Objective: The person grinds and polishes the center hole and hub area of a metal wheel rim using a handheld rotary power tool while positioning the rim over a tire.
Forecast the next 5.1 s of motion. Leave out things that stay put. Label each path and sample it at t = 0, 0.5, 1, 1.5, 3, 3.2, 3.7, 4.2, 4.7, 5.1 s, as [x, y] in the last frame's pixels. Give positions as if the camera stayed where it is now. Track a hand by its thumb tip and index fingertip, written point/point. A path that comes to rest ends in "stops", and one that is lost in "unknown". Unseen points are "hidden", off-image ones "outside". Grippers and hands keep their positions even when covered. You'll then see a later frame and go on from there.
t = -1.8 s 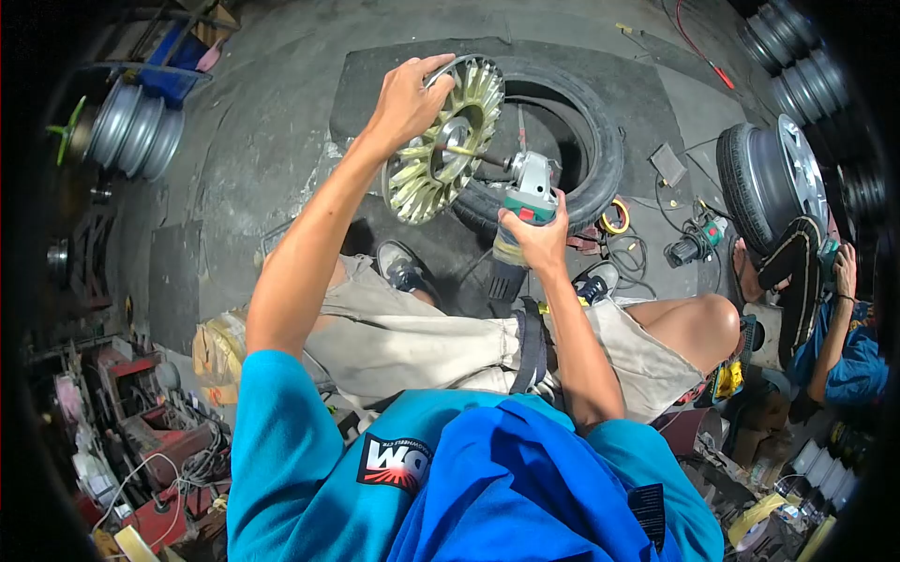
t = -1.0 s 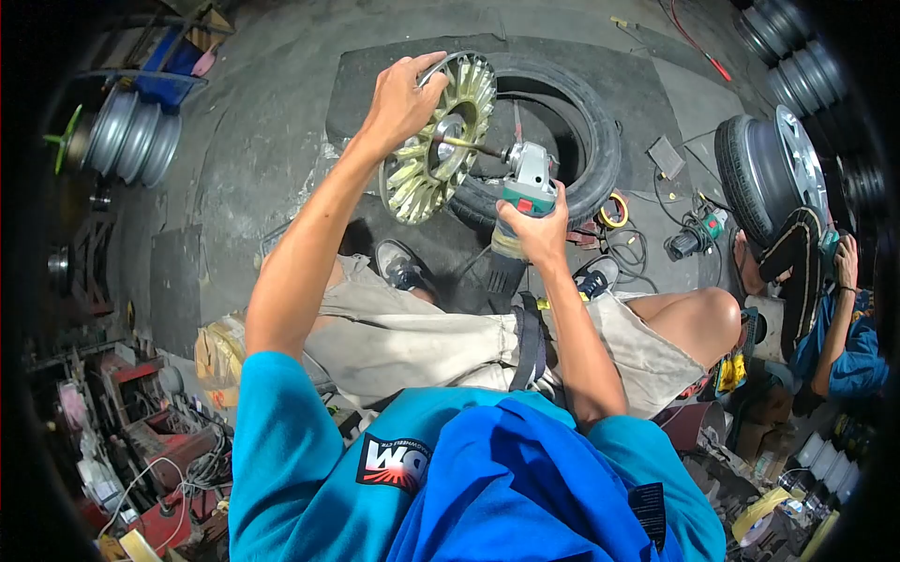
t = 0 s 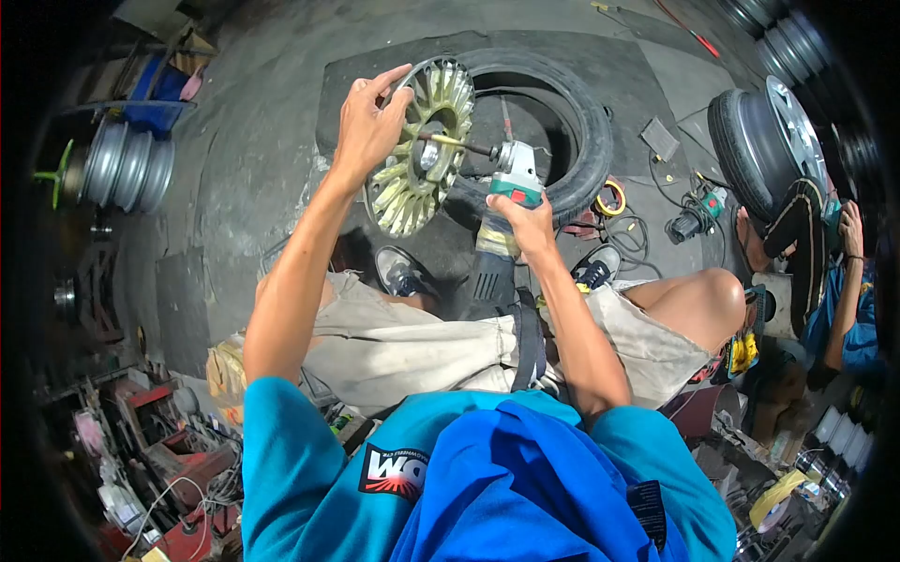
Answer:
gold multi-spoke wheel rim: [420, 148] [426, 136] [436, 132] [417, 147] [424, 143] stops
green and gray rotary grinder: [505, 218] [510, 221] [529, 224] [519, 219] [508, 218] [511, 213] [513, 214] [515, 217] [514, 225] [513, 226]
left hand: [406, 93]/[404, 68] [415, 74]/[406, 62] [410, 130]/[400, 77] [405, 75]/[391, 62] [425, 71]/[422, 59] stops
right hand: [491, 200]/[505, 185] [491, 208]/[521, 184] [517, 204]/[539, 191] [505, 201]/[522, 187] [495, 200]/[516, 182] [502, 187]/[520, 177] [507, 188]/[520, 178] [500, 199]/[520, 182] [497, 210]/[526, 185] [494, 215]/[526, 188]

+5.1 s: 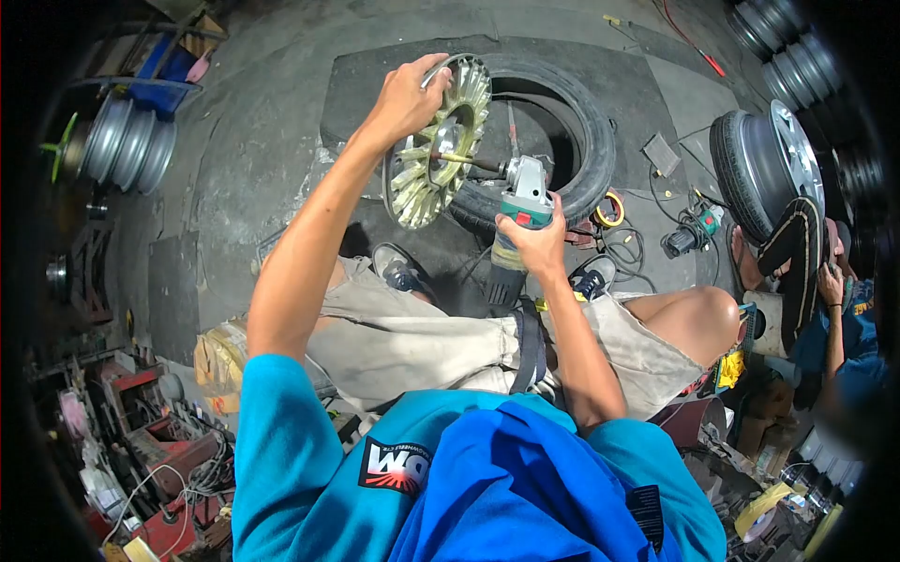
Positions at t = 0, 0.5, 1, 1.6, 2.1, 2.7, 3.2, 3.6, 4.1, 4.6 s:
gold multi-spoke wheel rim: [437, 142] [438, 140] [447, 144] [446, 144] [449, 145] [444, 144] [437, 151] [444, 138] [431, 159] [433, 148]
green and gray rotary grinder: [517, 230] [517, 229] [514, 224] [511, 224] [516, 226] [516, 228] [521, 224] [542, 231] [530, 230] [511, 216]
left hand: [450, 70]/[447, 56] [448, 69]/[444, 56] [456, 81]/[456, 63] [451, 77]/[451, 62] [459, 80]/[459, 62] [453, 76]/[447, 62] [418, 139]/[421, 80] [435, 120]/[417, 77] [428, 116]/[436, 73] [424, 81]/[431, 60]
right hand: [499, 217]/[532, 193] [499, 215]/[531, 193] [510, 199]/[516, 194] [505, 201]/[516, 190] [509, 203]/[519, 192] [501, 213]/[523, 197] [509, 205]/[528, 192] [538, 208]/[545, 202] [518, 213]/[535, 198] [503, 195]/[519, 183]

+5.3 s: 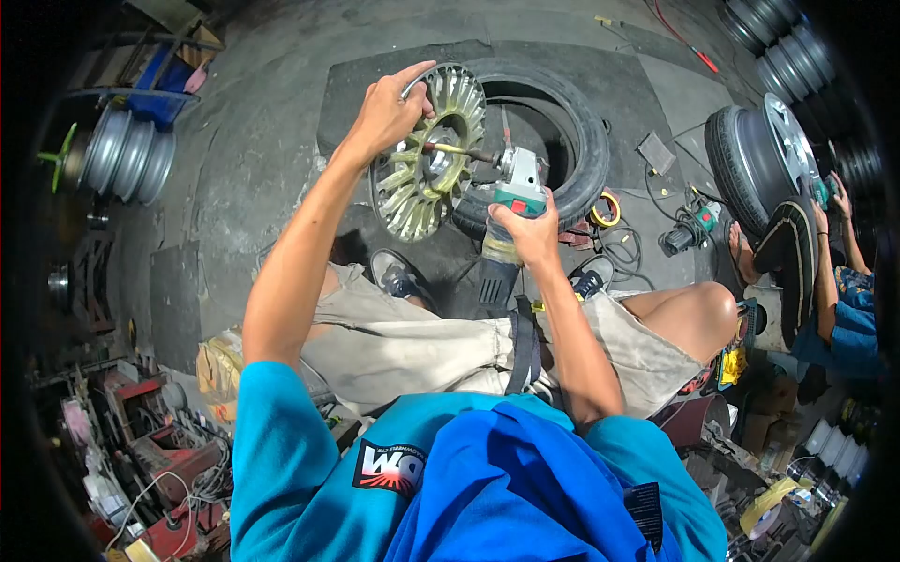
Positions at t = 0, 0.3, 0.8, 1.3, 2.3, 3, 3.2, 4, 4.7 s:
left hand: [423, 86]/[434, 65] [420, 88]/[431, 66] [426, 84]/[436, 64] [429, 85]/[438, 64] [442, 89]/[451, 66] [433, 79]/[442, 60] [434, 81]/[442, 61] [427, 78]/[436, 59] [444, 83]/[448, 66]
right hand: [493, 207]/[518, 189] [492, 211]/[519, 192] [493, 218]/[528, 191] [495, 209]/[530, 190] [511, 201]/[535, 187] [498, 214]/[534, 191] [498, 204]/[536, 183] [495, 215]/[528, 193] [506, 200]/[516, 190]

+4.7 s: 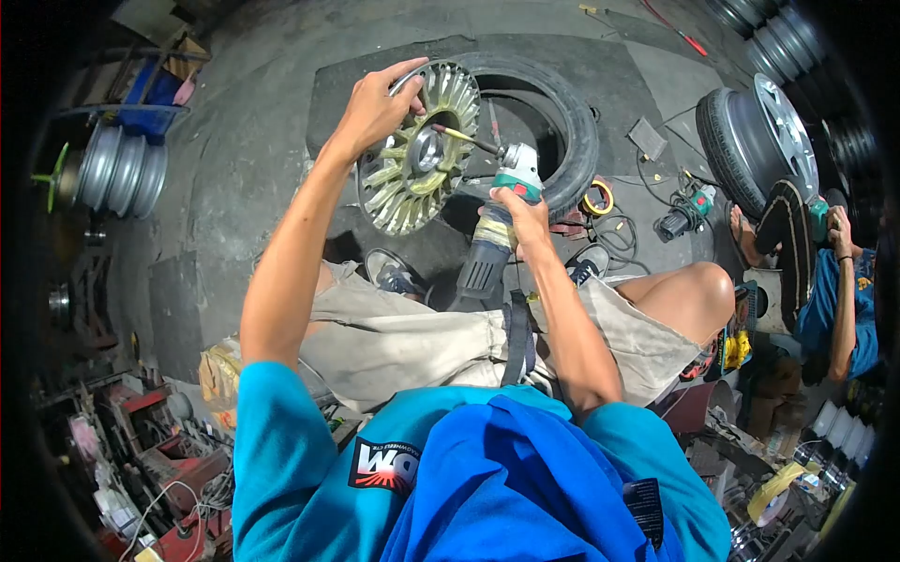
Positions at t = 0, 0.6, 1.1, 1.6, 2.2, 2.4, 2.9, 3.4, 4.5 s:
gold multi-spoke wheel rim: [420, 149] [403, 170] [442, 170] [447, 178] [447, 180] [439, 176] [347, 172] [315, 220] [319, 225]
green and gray rotary grinder: [501, 219] [522, 216] [509, 234] [508, 237] [501, 224] [501, 225] [537, 216] [534, 225] [519, 231]
taped cardboard box: [219, 381] [219, 381] [219, 381] [219, 381] [219, 381] [219, 381] [219, 381] [219, 381] [239, 381]
left hand: [421, 79]/[425, 62] [332, 141]/[349, 155] [415, 211]/[428, 213] [410, 229]/[417, 232] [416, 229]/[424, 230] [419, 217]/[423, 203] [298, 165]/[308, 168] [286, 220]/[289, 228] [226, 416]/[233, 419]
right hand: [492, 192]/[502, 182] [523, 185]/[524, 188] [496, 211]/[527, 200] [493, 213]/[520, 202] [486, 198]/[510, 195] [488, 201]/[499, 200] [539, 174]/[540, 178] [533, 185]/[537, 190] [505, 193]/[510, 201]

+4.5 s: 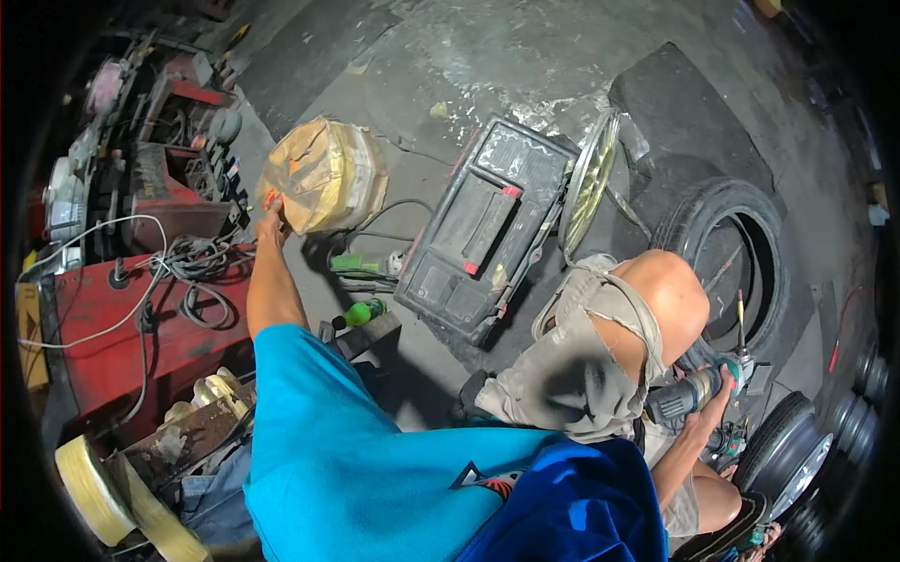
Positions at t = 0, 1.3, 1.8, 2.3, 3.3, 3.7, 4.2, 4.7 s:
gold multi-spoke wheel rim: [591, 184] [591, 184] [591, 184] [591, 184] [591, 184] [618, 168] [792, 265] [788, 312]
green and gray rotary grinder: [699, 389] [703, 395] [716, 419] [719, 432] [711, 408] [721, 418] stops
taped cardboard box: [325, 177] [440, 77] [826, 189] [751, 310] [740, 284] stops
left hand: [277, 198]/[280, 204] [462, 17]/[450, 9] unknown
right hand: [724, 367]/[714, 365] [724, 383]/[720, 379] [740, 417]/[732, 410] [741, 434]/[732, 424] [739, 407]/[728, 387] [744, 420]/[735, 400] [743, 418]/[738, 405] [745, 410]/[737, 400]

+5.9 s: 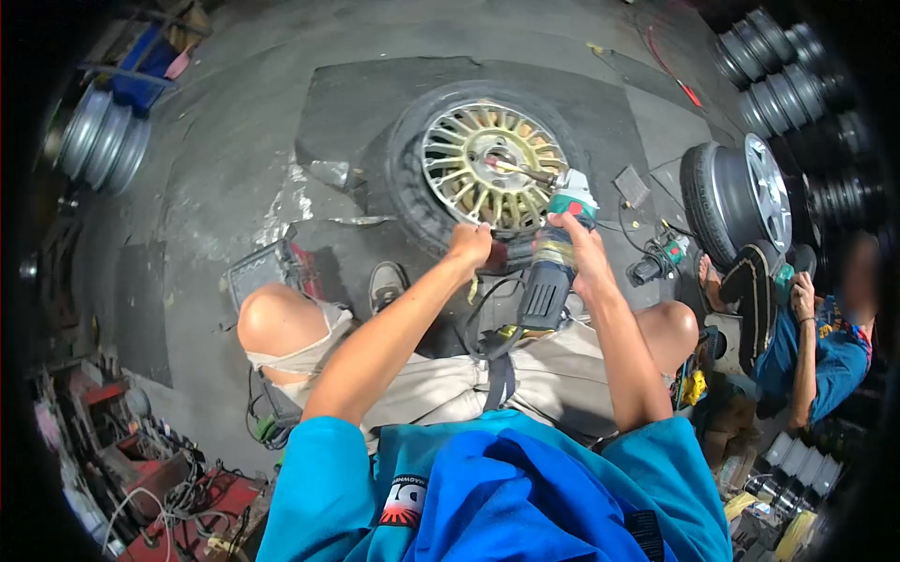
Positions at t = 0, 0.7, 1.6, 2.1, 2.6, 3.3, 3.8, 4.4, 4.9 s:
green and gray rotary grinder: [557, 244] [556, 207] [550, 206] [555, 210] [554, 214] [552, 212] stops
left hand: [485, 222]/[487, 239] [585, 225]/[533, 204] [574, 218]/[519, 201] [580, 222]/[530, 201] [577, 228]/[527, 205] stops
right hand: [553, 218]/[551, 221] [547, 189]/[545, 199] [542, 191]/[541, 199] [545, 191]/[543, 200] [541, 197]/[541, 206] [543, 196]/[538, 204] [540, 190]/[538, 201] stops

